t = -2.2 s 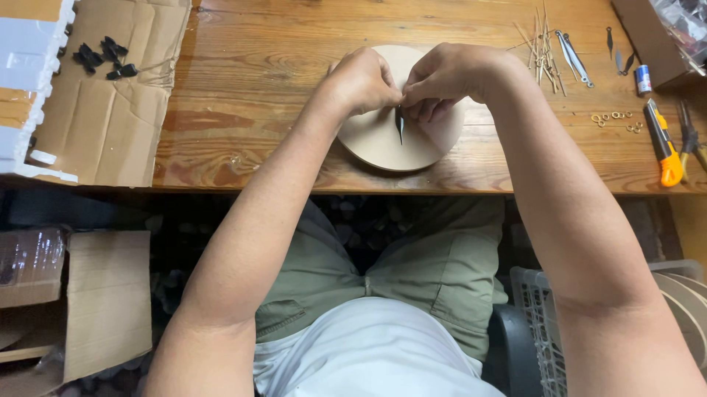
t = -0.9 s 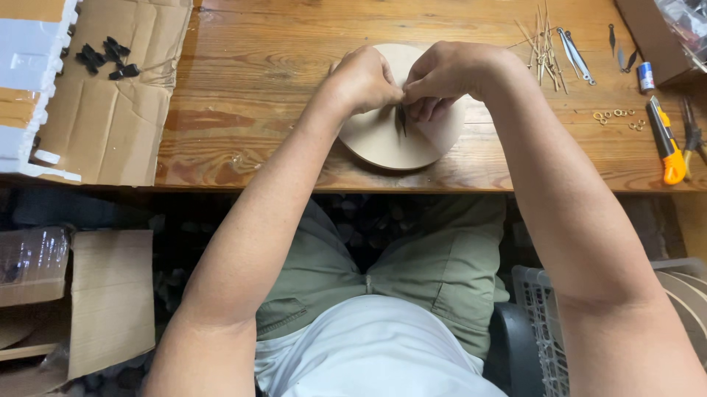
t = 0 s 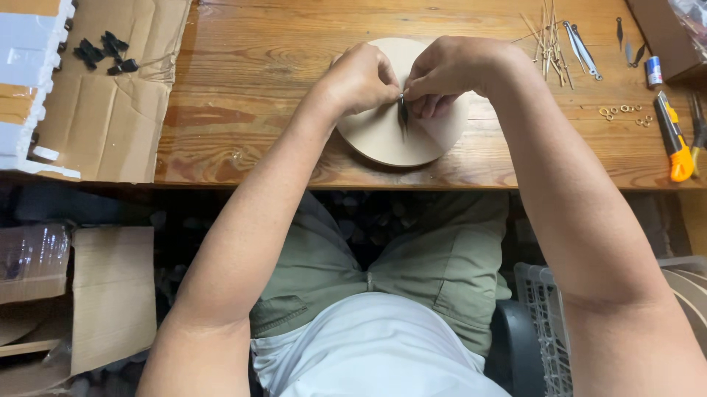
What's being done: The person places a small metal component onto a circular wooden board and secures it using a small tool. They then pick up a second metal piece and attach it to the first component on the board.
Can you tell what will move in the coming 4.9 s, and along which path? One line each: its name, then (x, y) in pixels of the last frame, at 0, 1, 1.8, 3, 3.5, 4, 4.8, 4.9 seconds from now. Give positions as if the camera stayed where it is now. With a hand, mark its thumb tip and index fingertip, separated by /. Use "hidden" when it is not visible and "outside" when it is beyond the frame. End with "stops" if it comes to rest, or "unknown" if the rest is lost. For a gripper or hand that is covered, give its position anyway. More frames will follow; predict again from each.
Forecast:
black metal clock hand: (403, 112) (402, 112) (402, 112) (402, 115) (403, 115) (402, 113) (389, 114) (390, 115)
left hand: (396, 93)/(398, 98) (389, 93)/(396, 99) (391, 93)/(397, 99) (404, 94)/(391, 95) (410, 96)/(384, 81) (391, 91)/(378, 74) (399, 91)/(397, 97) (400, 92)/(396, 97)

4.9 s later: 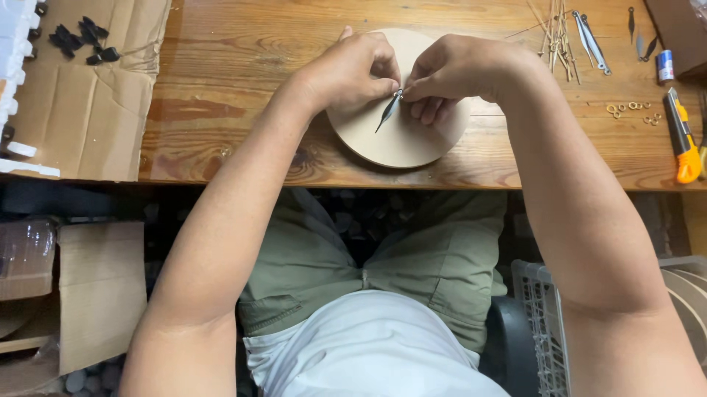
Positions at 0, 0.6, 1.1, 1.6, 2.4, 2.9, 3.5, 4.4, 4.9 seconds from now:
black metal clock hand: (388, 110) (389, 109) (386, 94) (376, 89) stops
left hand: (398, 86)/(395, 91) (398, 86)/(392, 94) (397, 86)/(399, 87) (392, 95)/(388, 88) (394, 91)/(389, 91) (394, 88)/(391, 92) (389, 80)/(387, 90) (399, 89)/(381, 72) (402, 88)/(382, 71)
right hand: (405, 99)/(411, 107) (416, 84)/(420, 84) (423, 93)/(431, 85) (416, 86)/(422, 92) (405, 90)/(415, 95) (403, 89)/(416, 93) (408, 92)/(415, 97) stops

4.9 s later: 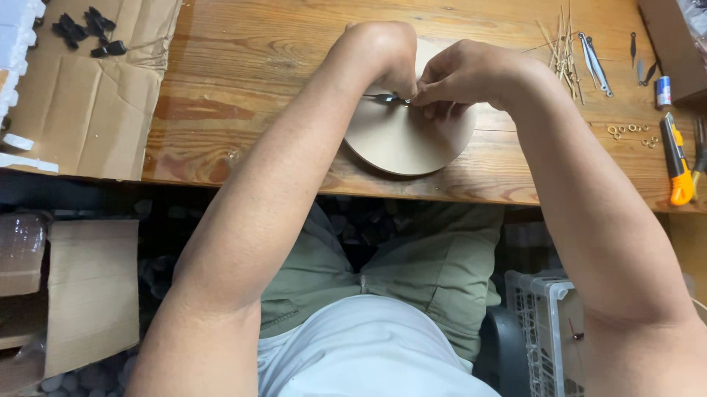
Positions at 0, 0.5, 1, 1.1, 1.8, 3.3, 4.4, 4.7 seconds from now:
left hand: (414, 99)/(394, 80) (408, 95)/(395, 85) (404, 96)/(391, 89) (408, 98)/(391, 86) (400, 96)/(402, 94) (398, 96)/(407, 98) (392, 85)/(391, 78) (400, 138)/(389, 120)
right hand: (416, 103)/(422, 109) (413, 102)/(422, 109) (415, 103)/(421, 106) (415, 102)/(421, 106) (416, 103)/(422, 108) (416, 103)/(419, 107) (430, 101)/(435, 101) (423, 114)/(435, 84)

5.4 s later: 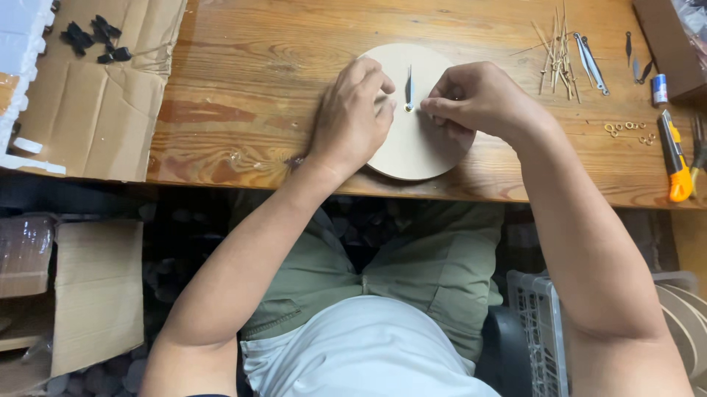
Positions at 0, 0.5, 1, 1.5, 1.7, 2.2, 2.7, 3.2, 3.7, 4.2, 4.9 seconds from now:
left hand: (391, 103)/(387, 95) (402, 100)/(389, 81) (404, 97)/(392, 90) (406, 97)/(397, 102) (402, 95)/(396, 102) (404, 96)/(396, 102) (405, 99)/(399, 104) (404, 97)/(402, 99) (406, 98)/(402, 101) (412, 99)/(405, 99) (403, 99)/(401, 100)

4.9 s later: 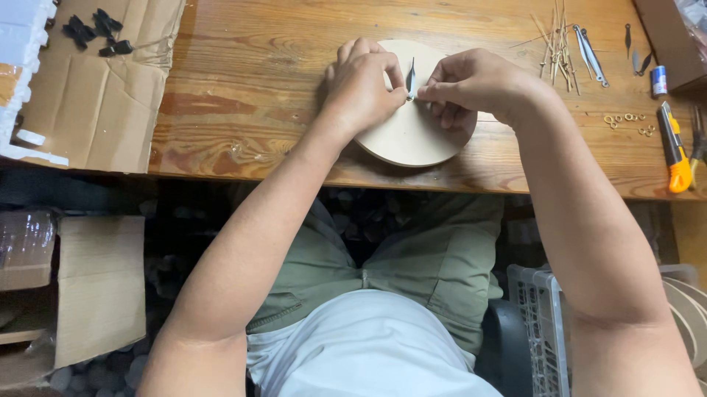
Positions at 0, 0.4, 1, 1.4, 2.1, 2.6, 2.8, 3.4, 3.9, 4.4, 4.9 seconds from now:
round wooden clock board: (409, 103) (407, 103) (401, 107) (396, 97) (402, 103) (406, 107) (405, 111) (397, 110) stops
black metal clock hand: (411, 78) (412, 81) (409, 85) (413, 81) (424, 94) (427, 95) (424, 99) (417, 104) (416, 104) (412, 117) (411, 116)
left hand: (402, 92)/(400, 93) (385, 87)/(381, 85) (374, 179)/(359, 95) (339, 130)/(341, 82) (326, 111)/(335, 71) (341, 131)/(349, 92) (348, 152)/(358, 110) (392, 134)/(392, 107) (386, 133)/(393, 108) (373, 102)/(380, 76) (391, 105)/(380, 65)
right hand: (415, 95)/(432, 103) (454, 86)/(472, 65) (463, 104)/(470, 96) (466, 120)/(474, 103) (454, 151)/(469, 128) (457, 152)/(467, 141) (456, 155)/(457, 147) (442, 161)/(447, 154) (444, 156)/(444, 152) (420, 104)/(420, 100) (410, 107)/(415, 106)

